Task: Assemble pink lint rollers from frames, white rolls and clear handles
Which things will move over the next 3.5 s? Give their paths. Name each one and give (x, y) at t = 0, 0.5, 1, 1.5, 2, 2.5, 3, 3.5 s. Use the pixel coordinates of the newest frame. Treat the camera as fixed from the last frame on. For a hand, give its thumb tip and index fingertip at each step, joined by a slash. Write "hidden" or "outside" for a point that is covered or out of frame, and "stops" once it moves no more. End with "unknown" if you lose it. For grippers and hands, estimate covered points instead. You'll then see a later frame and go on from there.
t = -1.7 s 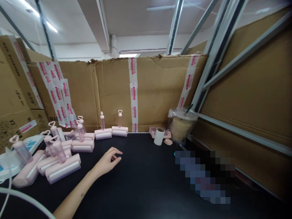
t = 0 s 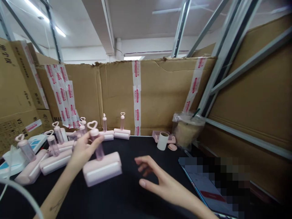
pink lint roller with heart-tipped handle: (101, 162) (136, 152) (127, 151) (131, 165) (128, 161) (143, 141) (133, 151) (124, 168)
clear plastic roller cover: (104, 176) (132, 160) (119, 151) (123, 158) (118, 149) (116, 145) (116, 150) (123, 146)
left hand: (103, 137)/(101, 138) (122, 144)/(117, 133) (119, 145)/(121, 143) (127, 154)/(127, 155) (118, 147)/(118, 146) (113, 144)/(108, 138) (119, 156)/(113, 147) (122, 155)/(122, 150)
right hand: (141, 179)/(135, 162) (138, 150)/(136, 150) (138, 155)/(135, 144) (130, 163)/(131, 168) (131, 163)/(132, 166) (143, 144)/(143, 148) (135, 152)/(135, 159) (125, 168)/(127, 174)

